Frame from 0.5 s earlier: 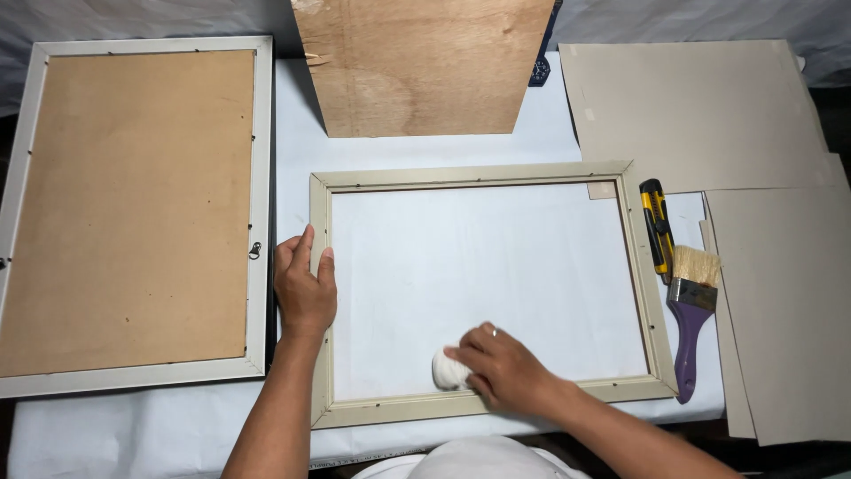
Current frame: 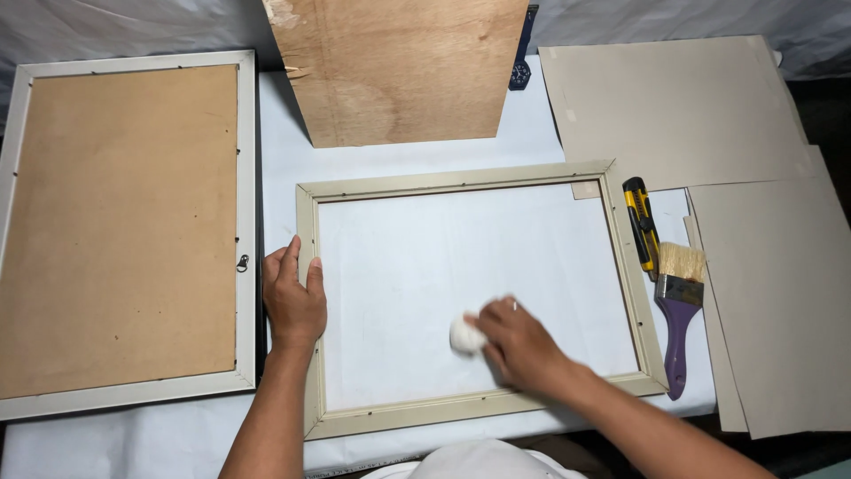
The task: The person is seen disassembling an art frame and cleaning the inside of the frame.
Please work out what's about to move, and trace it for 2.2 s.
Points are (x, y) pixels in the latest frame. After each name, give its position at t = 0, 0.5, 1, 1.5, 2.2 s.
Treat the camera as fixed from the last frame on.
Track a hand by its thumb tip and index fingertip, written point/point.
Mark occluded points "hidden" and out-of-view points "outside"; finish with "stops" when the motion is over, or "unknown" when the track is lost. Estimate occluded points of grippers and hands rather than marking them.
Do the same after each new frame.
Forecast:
white wadded cleaning cloth: (467, 334) (532, 222) (576, 258) (459, 206) (390, 384)
right hand: (486, 341)/(470, 324) (548, 236)/(539, 215) (593, 259)/(583, 253) (472, 224)/(475, 196) (413, 379)/(387, 368)

